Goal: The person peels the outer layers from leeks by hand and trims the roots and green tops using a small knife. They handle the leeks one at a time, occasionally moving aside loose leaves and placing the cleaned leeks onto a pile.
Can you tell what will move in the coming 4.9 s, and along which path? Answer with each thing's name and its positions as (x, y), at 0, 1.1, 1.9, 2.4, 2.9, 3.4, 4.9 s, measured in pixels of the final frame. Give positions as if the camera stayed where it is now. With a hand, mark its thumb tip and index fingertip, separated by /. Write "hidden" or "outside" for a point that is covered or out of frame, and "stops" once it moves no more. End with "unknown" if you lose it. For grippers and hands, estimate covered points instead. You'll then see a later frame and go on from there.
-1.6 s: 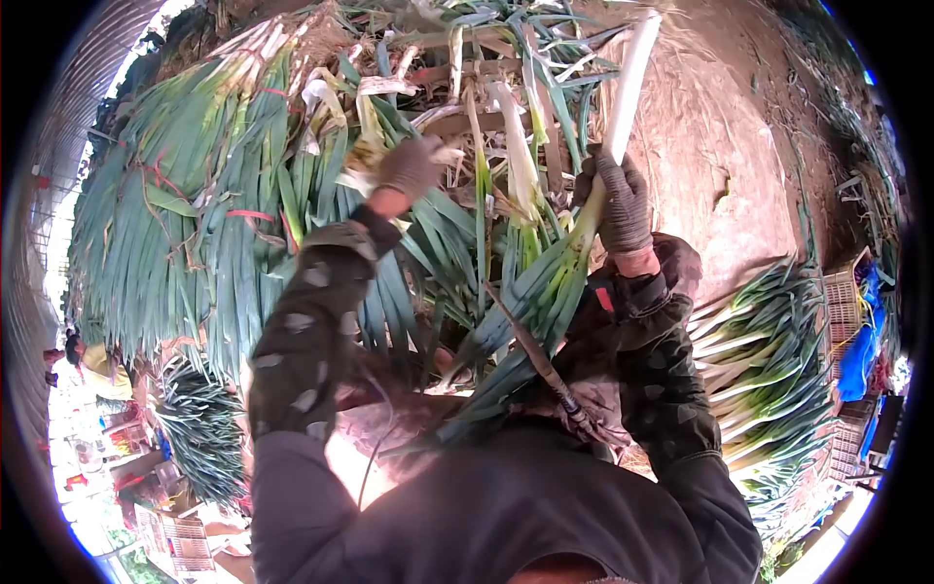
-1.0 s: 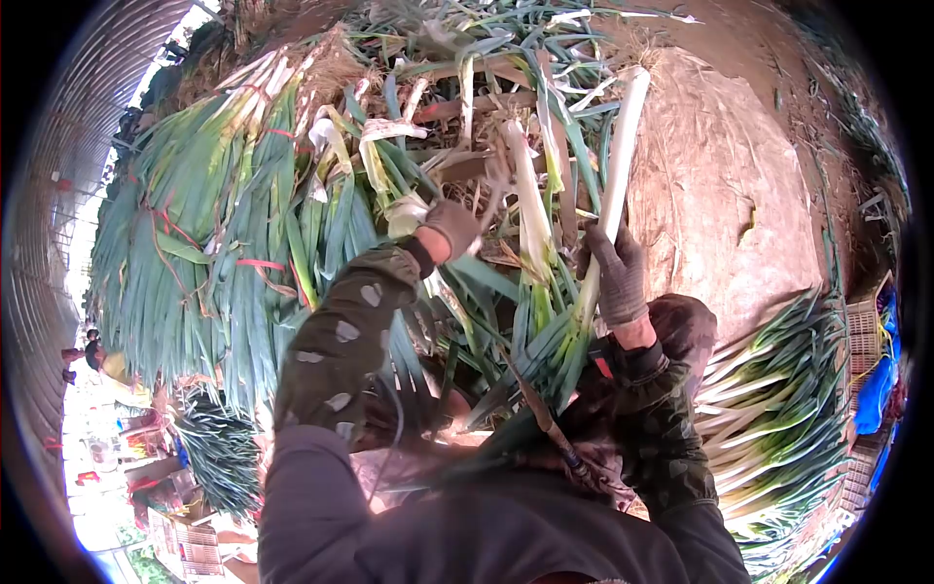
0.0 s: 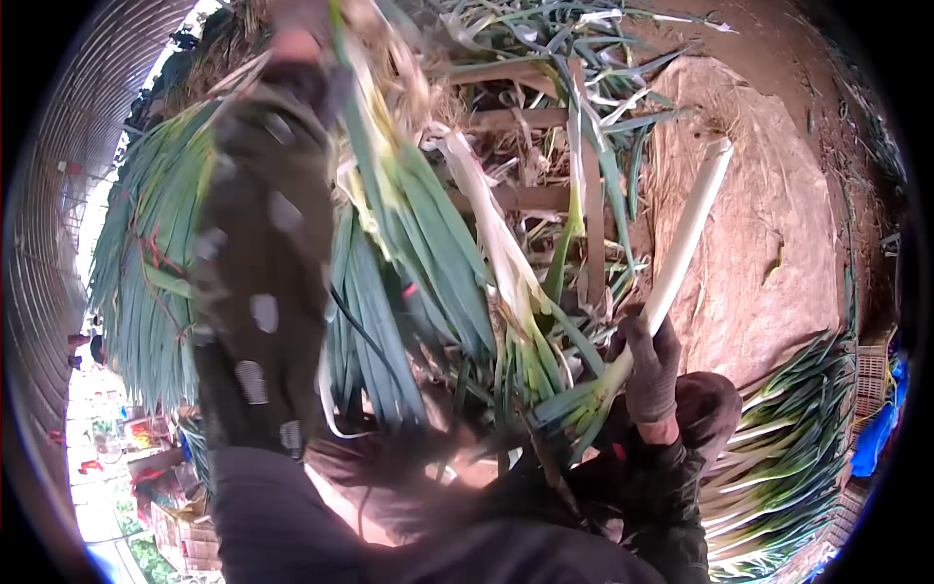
thick peeled leek: (642, 333) (649, 345) (653, 335) (643, 348) (636, 350) (605, 279) (536, 299)
thick leek with branching green leaves: (518, 292) (518, 292) (518, 292) (518, 292) (526, 293) (561, 271) (494, 296)
bunch of loose leek leaves and peelings: (401, 175) (512, 63) hidden hidden hidden hidden hidden
left hand: (341, 2)/outside (410, 161)/(396, 122) (410, 216)/(426, 210) (509, 252)/(488, 228) (535, 255)/(516, 235) (570, 297)/(548, 272) (477, 301)/(479, 262)
right hand: (634, 318)/(630, 313) (645, 322)/(639, 315) (644, 322)/(637, 318) (630, 327)/(628, 324) (611, 330)/(609, 320) (563, 272)/(578, 252) (497, 370)/(501, 323)

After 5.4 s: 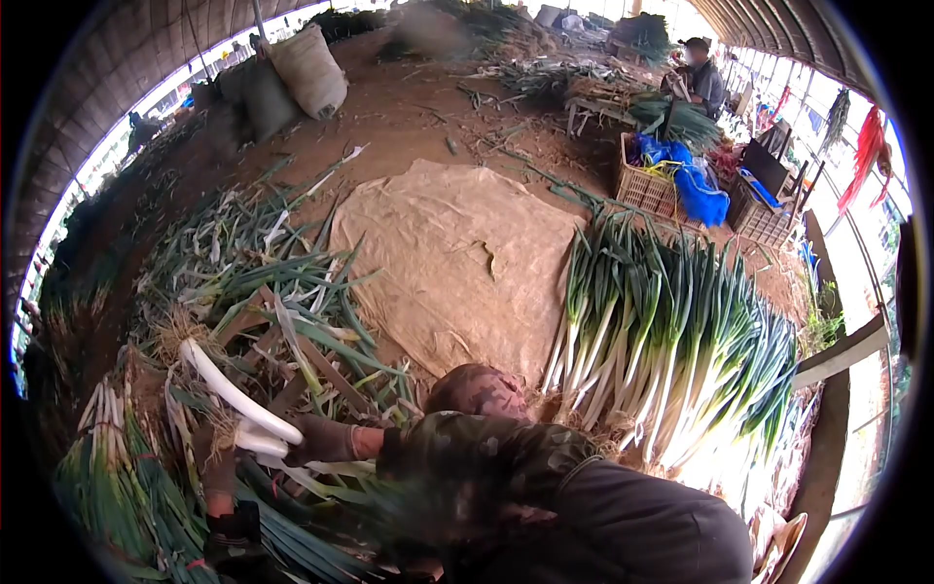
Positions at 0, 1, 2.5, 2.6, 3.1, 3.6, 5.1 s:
thick peeled leek: (270, 422) (330, 416) (190, 541) (249, 550) (265, 550) (286, 524) (292, 514)
thick leek with branching green leaves: (266, 444) (299, 475) (175, 544) (237, 549) (265, 547) (287, 521) (295, 514)
small knife: (460, 516) (460, 516) (460, 516) (460, 516) (447, 533) (349, 463) (342, 519)
left hand: (234, 433)/(231, 422) (180, 379)/(188, 363) outside outside outside outside/(315, 579) outside
right hand: (290, 464)/(276, 450) (308, 429)/(285, 405) (391, 525)/(402, 501) (433, 537)/(445, 517) (439, 558)/(425, 541) (357, 494)/(355, 462) (392, 551)/(376, 536)

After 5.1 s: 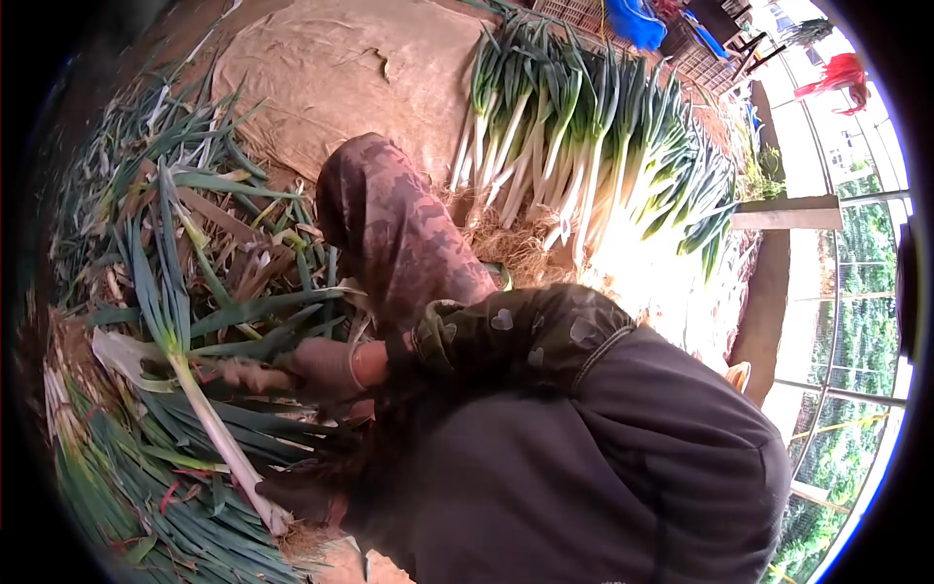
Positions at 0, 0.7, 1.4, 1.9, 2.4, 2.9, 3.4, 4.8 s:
thick peeled leek: (190, 387) (190, 380) (259, 331) (265, 185) hidden hidden hidden hidden
thick leek with branching green leaves: (194, 387) (195, 380) (253, 343) (273, 173) hidden hidden hidden hidden
small knife: (245, 375) (266, 314) hidden hidden (364, 335) (364, 335) hidden (202, 389)
left hand: (261, 488)/(244, 477) (266, 479)/(246, 478) (297, 423)/(267, 420) (234, 210)/(228, 185) (221, 340)/(191, 368) (216, 293)/(179, 333) (194, 326)/(172, 343) (217, 385)/(213, 363)
right hand: (295, 399)/(274, 383) (306, 345)/(290, 311) (290, 362)/(272, 337) (403, 262)/(365, 184) (634, 245)/(654, 239) (447, 200)/(443, 171) (379, 332)/(344, 324) (297, 391)/(249, 377)

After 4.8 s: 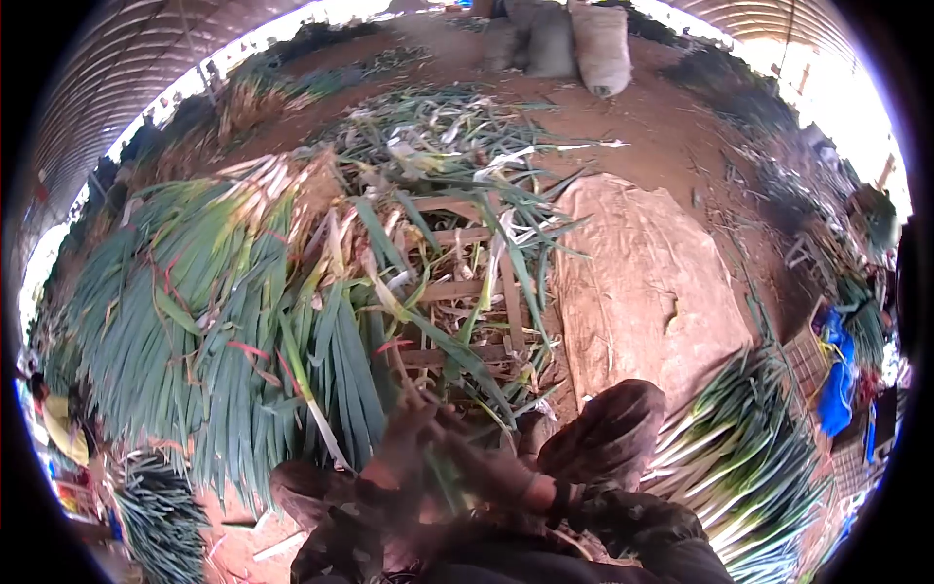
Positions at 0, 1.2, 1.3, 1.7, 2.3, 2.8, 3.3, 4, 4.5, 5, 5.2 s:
small knife: (416, 397) (423, 382) (436, 382) (449, 414) (468, 431) (464, 437) (450, 392) (432, 311) (481, 414) (494, 396) (483, 398)
slender leek: hidden hidden hidden (431, 372) (426, 381) (433, 371) (426, 363) (423, 358) (438, 363) (495, 368) (475, 376)
leek with yellowish outer sheath: hidden hidden hidden (426, 366) (425, 376) (430, 368) (424, 361) (421, 357) (428, 363) (439, 387) (439, 387)
left hand: (429, 410)/(433, 392) (354, 363)/(328, 342) (358, 366)/(337, 345) (477, 457)/(457, 426) (449, 415)/(429, 402) (441, 401)/(432, 391) (444, 401)/(430, 386) (443, 403)/(430, 384) (463, 405)/(443, 385) (513, 431)/(504, 420) (463, 420)/(461, 414)
right hand: (458, 470)/(451, 433) (435, 430)/(439, 407) (446, 433)/(452, 408) (464, 445)/(473, 400) (487, 470)/(493, 434) (481, 458)/(485, 431) (471, 419)/(471, 389) (446, 337)/(448, 307) (499, 450)/(510, 407) (501, 431)/(512, 388) (492, 430)/(499, 388)

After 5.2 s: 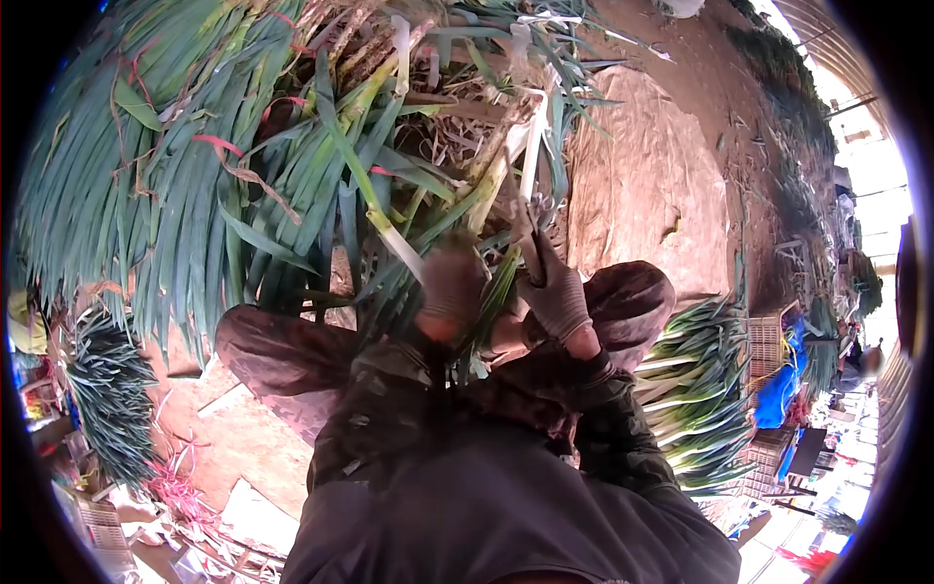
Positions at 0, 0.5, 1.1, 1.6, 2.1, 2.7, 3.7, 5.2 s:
small knife: (525, 234) (495, 285) (499, 285) (497, 267) (498, 180) (505, 236) (491, 307) (523, 209)
leek with yellowish outer sheath: (479, 209) (479, 209) (459, 213) (466, 207) stops
left hand: (479, 258)/(477, 250) (471, 281)/(470, 274) (455, 237)/(436, 229) (461, 231)/(445, 222) (464, 233)/(449, 228) (454, 226)/(443, 220) (461, 230)/(455, 234) (458, 229)/(453, 228)
right hand: (523, 277)/(541, 228) (503, 327)/(513, 282) (507, 342)/(526, 295) (501, 305)/(520, 261) (507, 216)/(515, 185) (510, 277)/(519, 241) (510, 367)/(523, 310) (521, 246)/(537, 204)

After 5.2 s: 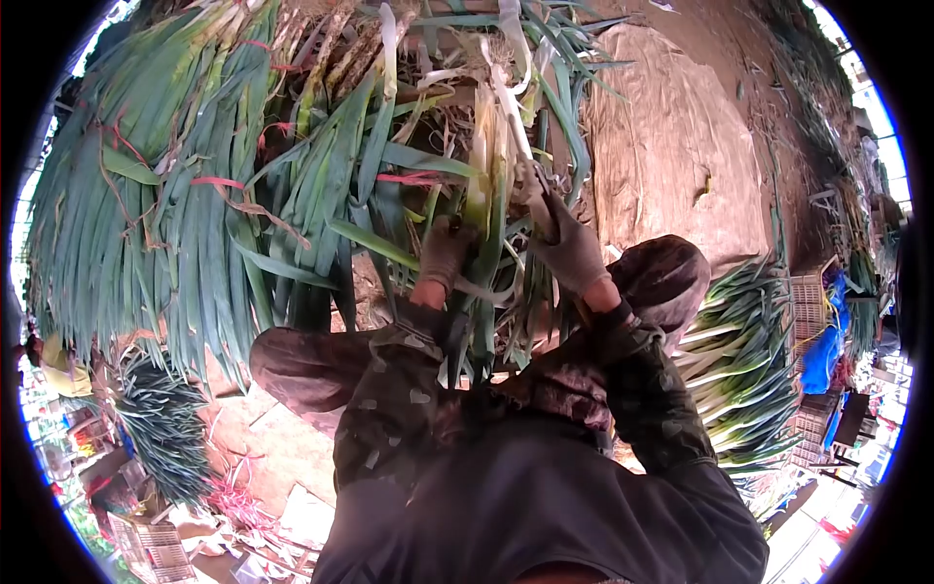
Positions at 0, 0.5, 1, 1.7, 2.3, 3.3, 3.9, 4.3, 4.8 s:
small knife: (534, 199) (583, 208) hidden hidden hidden hidden hidden hidden hidden
slender leek: (524, 158) (524, 158) (522, 156) (533, 207) (571, 234) (657, 226) (686, 175) (643, 188) (572, 214)
leek with yellowish outer sheath: (479, 201) (482, 176) (486, 168) (489, 213) (491, 207) (467, 200) hidden hidden hidden
peeled leek sheath with green leaves: hidden hidden hidden (507, 139) (418, 172) (439, 207) outside outside hidden
left hand: (472, 226)/(468, 225) (486, 166)/(470, 153) (504, 134)/(484, 123) (502, 119)/(491, 118) (379, 87)/(368, 71) (441, 98)/(416, 83) unknown
right hand: (537, 239)/(549, 191) (573, 248)/(594, 221) (515, 160)/(529, 153) (520, 205)/(524, 203) (559, 217)/(549, 220) (655, 196)/(635, 203) (682, 169)/(665, 174) (631, 177)/(615, 182) (588, 126)/(572, 127)

